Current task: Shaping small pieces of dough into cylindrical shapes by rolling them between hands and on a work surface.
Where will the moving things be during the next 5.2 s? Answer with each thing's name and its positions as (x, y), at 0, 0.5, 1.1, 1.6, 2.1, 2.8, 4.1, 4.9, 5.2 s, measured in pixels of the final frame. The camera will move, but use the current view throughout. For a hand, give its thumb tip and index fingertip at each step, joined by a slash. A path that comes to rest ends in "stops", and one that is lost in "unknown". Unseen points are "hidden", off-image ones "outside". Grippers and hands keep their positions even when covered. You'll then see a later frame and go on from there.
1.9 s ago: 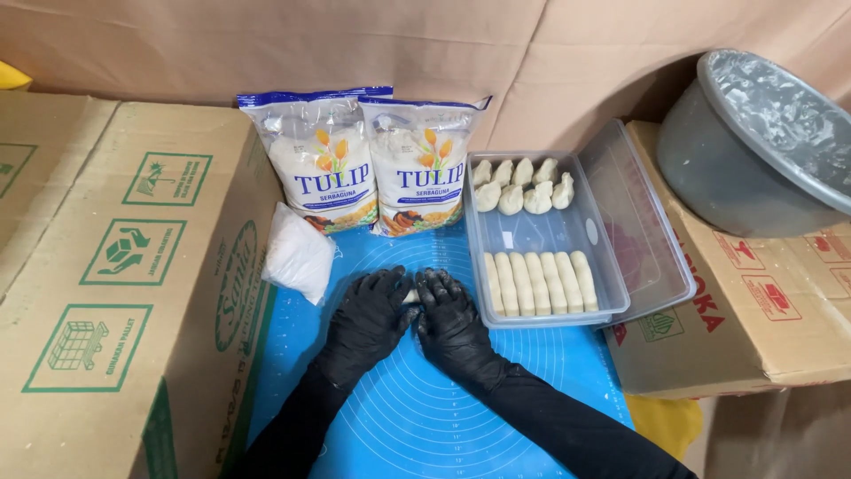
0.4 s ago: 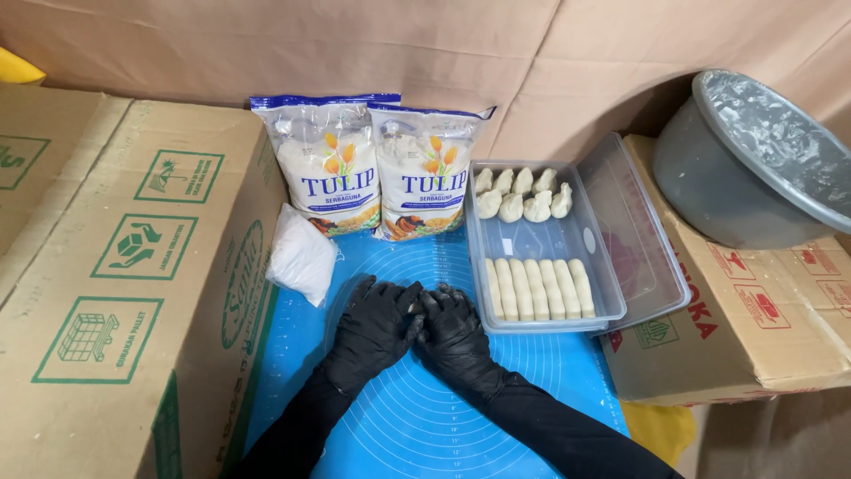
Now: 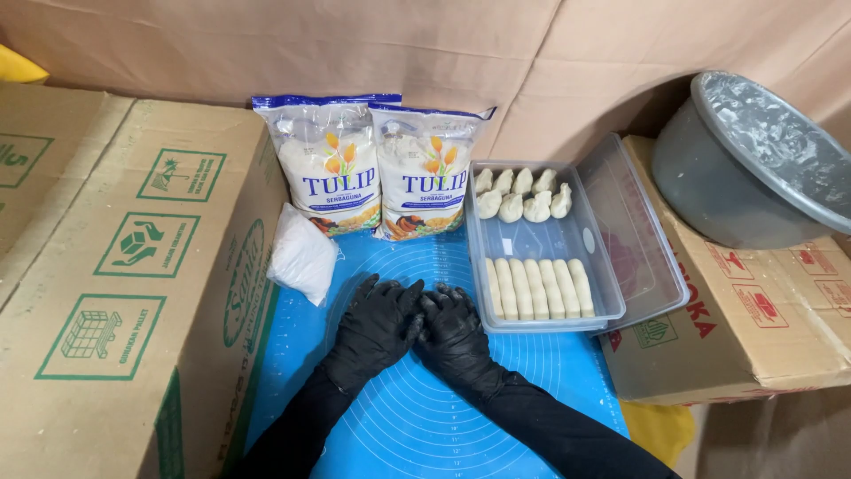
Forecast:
rolled dough cylinder: hidden (422, 326) (414, 306) (414, 308) (414, 309) (412, 296) (403, 297) (401, 299) (428, 294)
left hand: (425, 319)/(422, 279) (424, 317)/(426, 289) (426, 321)/(422, 282) (422, 320)/(418, 281) (424, 320)/(418, 290) (410, 308)/(406, 277) (381, 274)/(380, 259) (368, 268)/(374, 262) (368, 268)/(374, 263)
right hand: (419, 324)/(420, 295) (422, 321)/(421, 296) (417, 322)/(417, 293) (415, 323)/(417, 289) (418, 321)/(417, 289) (430, 306)/(423, 272) (434, 312)/(423, 275) (400, 307)/(398, 285) (427, 282)/(430, 260)

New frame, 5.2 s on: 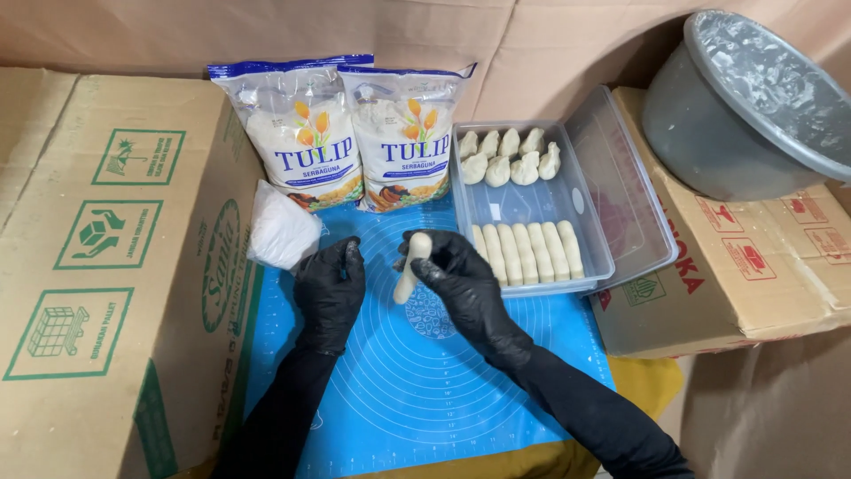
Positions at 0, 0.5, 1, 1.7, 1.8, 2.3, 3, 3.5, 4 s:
rolled dough cylinder: (412, 267) (544, 212) (556, 233) (544, 243) (542, 244) (537, 248) (533, 250) (530, 250) (525, 251)
right hand: (410, 256)/(412, 232) (534, 195)/(548, 168) (549, 213)/(560, 189) (529, 225)/(536, 206) (528, 226)/(536, 209) (529, 222)/(534, 214) (522, 221)/(528, 214) (542, 238)/(541, 228) (533, 247)/(530, 235)

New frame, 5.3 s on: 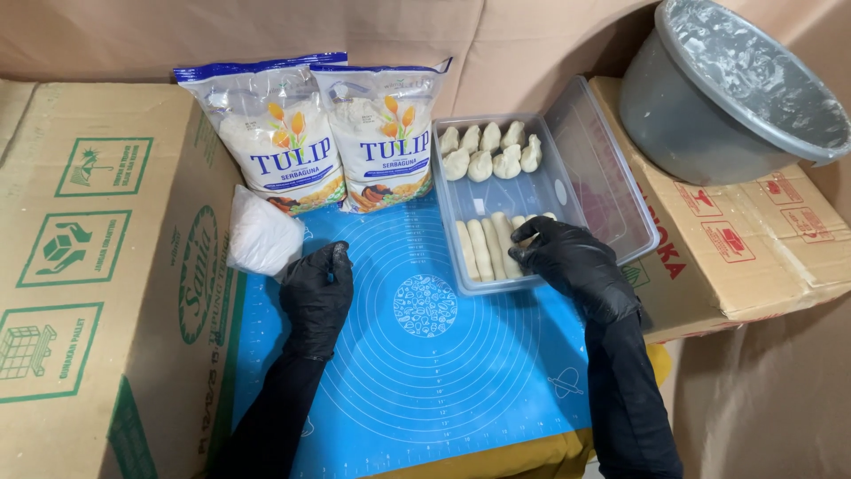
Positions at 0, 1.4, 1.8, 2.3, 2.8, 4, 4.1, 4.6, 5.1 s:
dough lump: hidden hidden hidden hidden hidden hidden hidden (722, 66) (775, 46)
right hand: (517, 254)/(513, 237) (520, 242)/(517, 227) (717, 172)/(705, 162) (753, 31)/outside unknown

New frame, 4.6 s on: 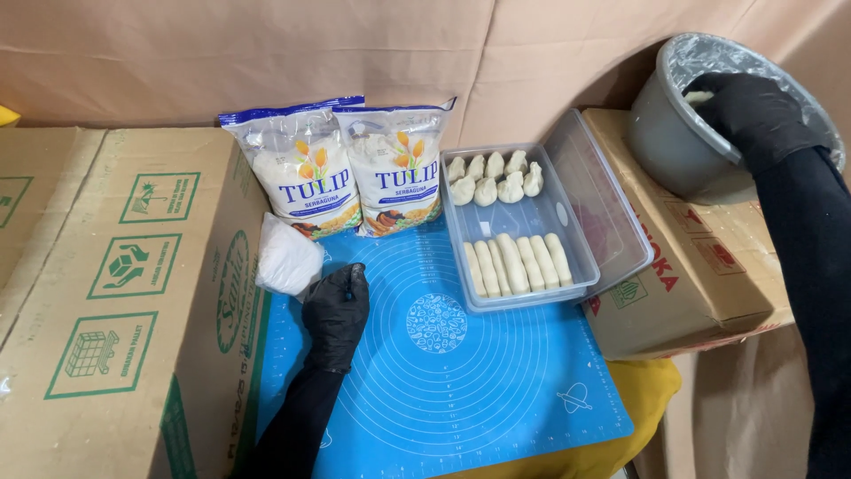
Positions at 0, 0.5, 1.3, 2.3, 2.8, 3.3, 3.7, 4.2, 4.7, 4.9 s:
dough lump: (699, 97) (752, 77) (452, 234) (381, 257) (387, 267) (401, 267) (382, 266) (381, 267) (390, 272) (386, 275)
left hand: (357, 270)/(362, 269) (356, 267)/(361, 267) (365, 278)/(353, 249) (384, 262)/(363, 245) (381, 274)/(374, 248) (393, 270)/(381, 247) (373, 268)/(361, 252) (369, 273)/(365, 250) (390, 275)/(380, 253) (381, 276)/(376, 257)
right hand: (691, 107)/(685, 96) (740, 98)/(737, 73) (447, 256)/(477, 193) (408, 272)/(410, 240) (392, 271)/(403, 239) (400, 265)/(410, 256) (402, 267)/(405, 232) (391, 265)/(387, 243) (395, 271)/(400, 254) (391, 274)/(395, 256)

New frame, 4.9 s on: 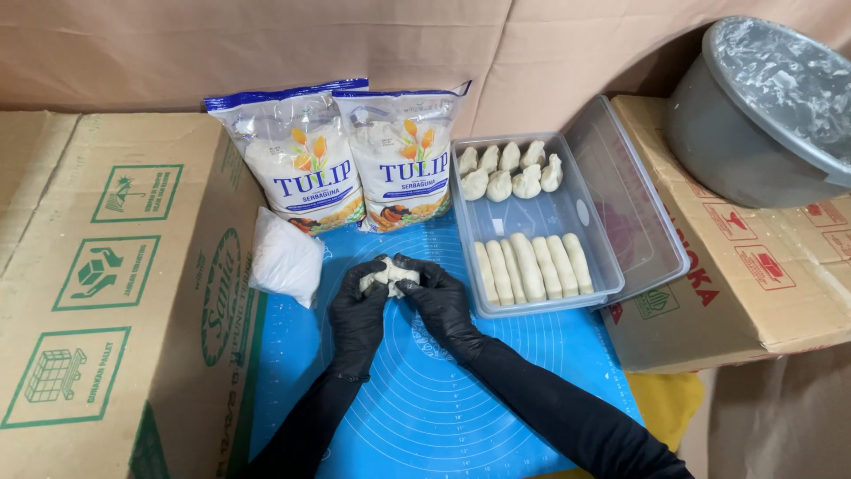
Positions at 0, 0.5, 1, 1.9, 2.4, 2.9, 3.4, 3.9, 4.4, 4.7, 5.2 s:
dough lump: (390, 277) (385, 270) (395, 270) (396, 270) (405, 266) (405, 269) (396, 259) (396, 267) (402, 272) (401, 272) (364, 265)
left hand: (384, 278)/(378, 258) (381, 271)/(370, 246) (390, 275)/(369, 243) (392, 279)/(381, 247) (391, 278)/(373, 241) (399, 281)/(387, 251) (383, 271)/(373, 238) (391, 277)/(381, 250) (397, 277)/(382, 240) (394, 271)/(386, 253) (368, 261)/(360, 249)
right hand: (394, 277)/(400, 257) (395, 272)/(396, 248) (399, 269)/(407, 261) (396, 272)/(404, 237) (403, 259)/(412, 248) (403, 260)/(414, 245) (413, 262)/(411, 242) (402, 264)/(411, 241) (398, 276)/(408, 255) (402, 271)/(403, 261) (415, 260)/(411, 247)

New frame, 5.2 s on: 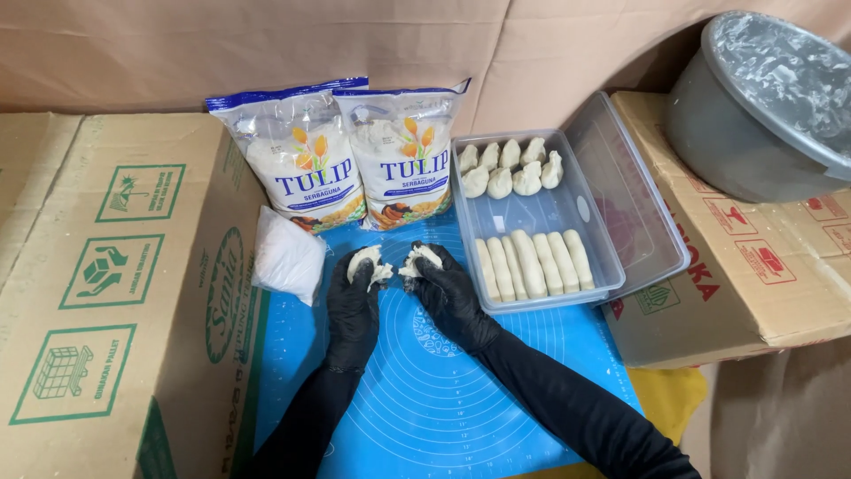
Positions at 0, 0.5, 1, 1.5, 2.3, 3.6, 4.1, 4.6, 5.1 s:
dough lump: (367, 263) (376, 266) (383, 276) (372, 270) (376, 270) (367, 285) (355, 267) (363, 272) (369, 267)
small dough piece: (420, 259) (415, 270) (413, 275) (410, 271) (415, 277) (431, 294) (414, 263) (430, 287) (415, 265)
left hand: (371, 259)/(363, 247) (378, 261)/(374, 249) (393, 269)/(387, 255) (368, 268)/(362, 252) (374, 262)/(366, 248) (359, 263)/(368, 264) (356, 267)/(339, 242) (361, 257)/(354, 232) (363, 258)/(351, 237)
right hand: (417, 258)/(414, 244) (418, 251)/(416, 238) (394, 269)/(398, 256) (397, 268)/(404, 248) (395, 270)/(403, 252) (431, 249)/(412, 279) (425, 253)/(415, 234) (439, 244)/(425, 274) (425, 254)/(418, 232)

